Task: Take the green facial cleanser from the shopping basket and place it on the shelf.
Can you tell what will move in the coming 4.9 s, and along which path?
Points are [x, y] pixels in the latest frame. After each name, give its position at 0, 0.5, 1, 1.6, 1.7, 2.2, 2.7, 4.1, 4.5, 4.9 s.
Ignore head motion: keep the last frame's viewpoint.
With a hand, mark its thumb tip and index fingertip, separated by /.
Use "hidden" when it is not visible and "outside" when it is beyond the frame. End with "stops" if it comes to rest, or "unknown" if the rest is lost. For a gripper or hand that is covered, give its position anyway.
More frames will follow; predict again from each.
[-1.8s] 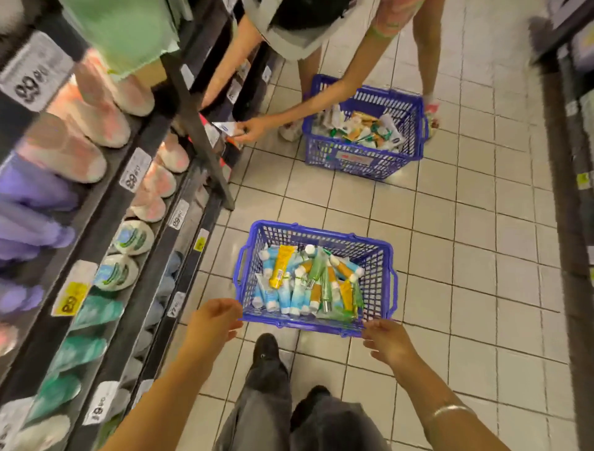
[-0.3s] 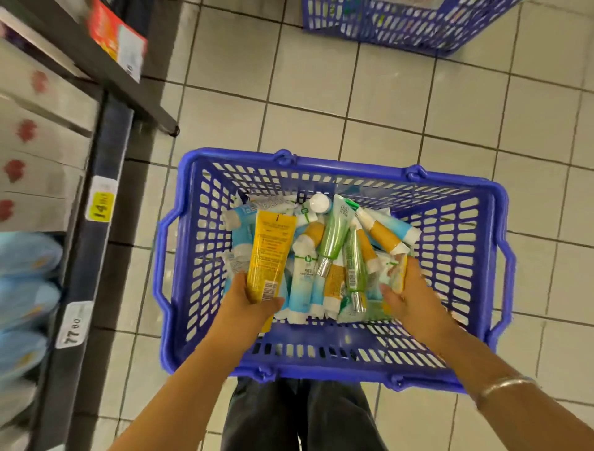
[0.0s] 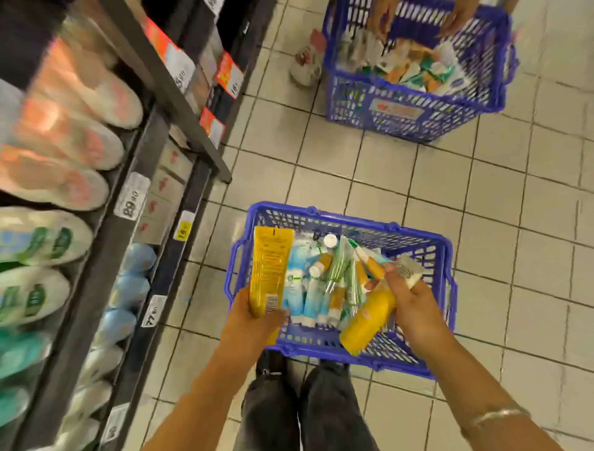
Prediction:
yellow Pond's cleanser tube: [379, 309] outside hidden hidden hidden hidden hidden hidden hidden hidden
right hand: [385, 263]/[371, 265] [176, 339]/[95, 395] unknown

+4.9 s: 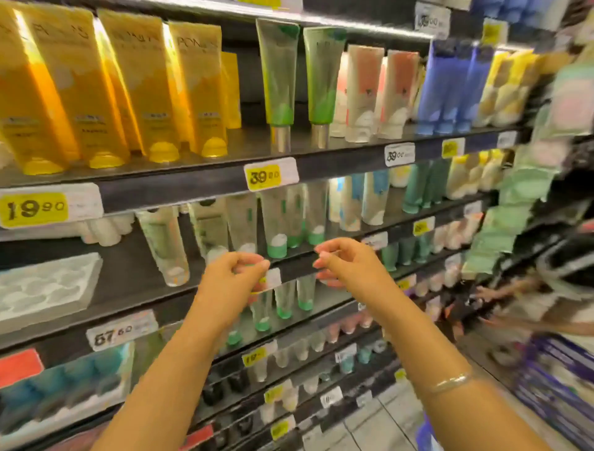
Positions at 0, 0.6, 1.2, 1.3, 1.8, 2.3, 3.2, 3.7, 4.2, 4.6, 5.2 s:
green cleanser tube with silver cap: hidden hidden outside outside outside outside [503, 410] [492, 355] [462, 329] [353, 401] hidden
green cleanser tube with silver cap: hidden hidden outside outside outside outside [556, 447] [539, 371] [489, 300] [419, 293] [285, 70]
left hand: [267, 261]/[265, 262] [440, 405]/[444, 405] [504, 431]/[506, 429] [494, 439]/[497, 438] outside outside [506, 437]/[498, 424] [503, 380]/[491, 367] [471, 354]/[443, 332] [369, 425]/[329, 369] outside/[13, 125]
right hand: [321, 254]/[315, 254] outside outside outside outside outside [545, 445]/[550, 443] [529, 371]/[533, 374] [484, 313]/[475, 300] [400, 314]/[407, 293] [274, 87]/[258, 71]

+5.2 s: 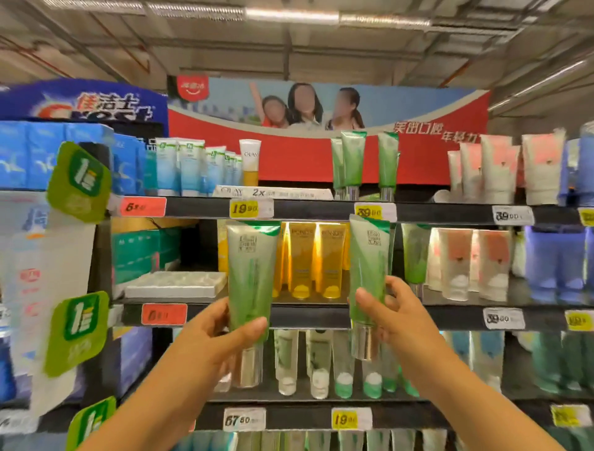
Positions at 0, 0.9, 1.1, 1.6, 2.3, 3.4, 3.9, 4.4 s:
green cleanser tube with silver cap: [251, 298] [356, 145] [362, 151] [361, 163] [360, 163] [351, 184] hidden hidden
green cleanser tube with silver cap: [368, 282] [409, 152] [396, 153] [390, 160] [390, 161] [377, 184] hidden hidden
left hand: [265, 330]/[269, 300] [373, 160]/[364, 155] [378, 164]/[367, 160] [377, 174]/[366, 169] [375, 175]/[355, 165] [384, 309]/[385, 311] outside outside
right hand: [361, 295]/[358, 272] [396, 157]/[401, 153] [385, 159]/[394, 153] [381, 164]/[390, 159] [380, 171]/[391, 165] [444, 314]/[439, 318] outside unknown

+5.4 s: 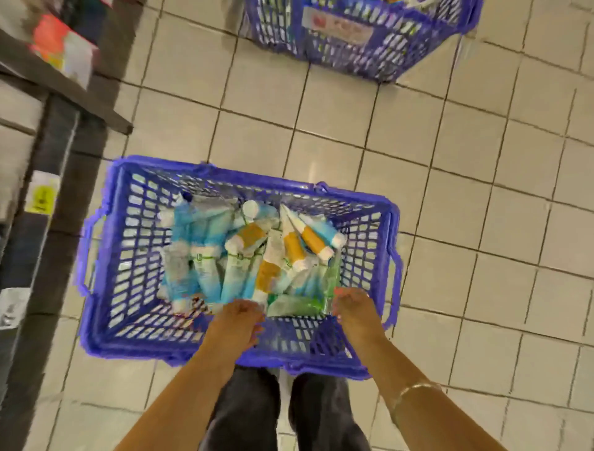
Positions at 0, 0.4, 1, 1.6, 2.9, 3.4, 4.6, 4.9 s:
green cleanser tube with silver cap: [297, 306] [297, 306] [304, 303] [261, 274] hidden hidden hidden hidden
left hand: [259, 309]/[260, 315] [299, 307]/[297, 309] [299, 294]/[292, 299] [265, 260]/[269, 260] unknown
right hand: [336, 299]/[330, 302] [322, 295]/[330, 280] [325, 291]/[329, 285] [318, 293]/[332, 285] unknown

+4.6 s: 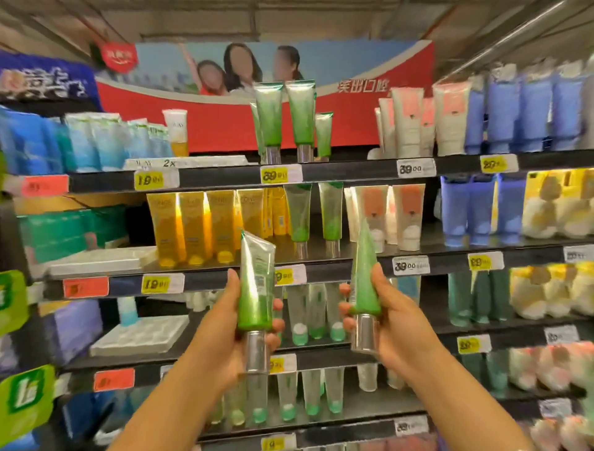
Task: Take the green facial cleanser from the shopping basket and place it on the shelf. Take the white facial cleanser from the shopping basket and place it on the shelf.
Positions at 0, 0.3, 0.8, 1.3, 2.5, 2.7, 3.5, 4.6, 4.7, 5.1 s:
green cleanser tube with silver cap: [256, 298] [287, 210] [345, 105] [344, 119] [333, 121] stops
green cleanser tube with silver cap: [365, 286] [372, 202] [389, 101] [379, 118] [366, 122] stops
left hand: [239, 265]/[281, 283] [285, 195]/[301, 203] [362, 102]/[342, 93] [361, 116]/[338, 109] [346, 141]/[327, 130] [345, 140]/[327, 131] [344, 130]/[337, 125] outside outside outside
right hand: [371, 268]/[344, 273] [375, 193]/[356, 198] [384, 98]/[383, 90] [368, 115]/[382, 100] [356, 131]/[361, 124] [356, 132]/[361, 124] [388, 130]/[387, 125] outside outside outside

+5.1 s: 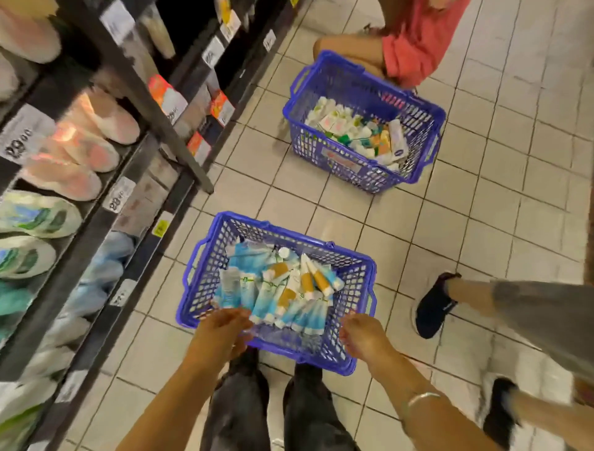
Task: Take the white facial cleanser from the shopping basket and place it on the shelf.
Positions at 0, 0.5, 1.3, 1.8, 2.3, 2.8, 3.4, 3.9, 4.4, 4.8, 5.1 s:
white and gold Olay cleanser tube: [288, 295] [288, 295] [289, 293] [227, 265] outside hidden hidden hidden hidden hidden hidden
white and gold Olay cleanser tube: [307, 279] [307, 279] [309, 280] [282, 250] outside hidden hidden hidden hidden hidden hidden
left hand: [250, 313]/[252, 316] [276, 306]/[272, 304] [288, 306]/[280, 301] [241, 282]/[237, 270] outside unknown
right hand: [345, 324]/[342, 329] [311, 297]/[314, 292] [305, 284]/[306, 288] [277, 248]/[273, 254] outside unknown

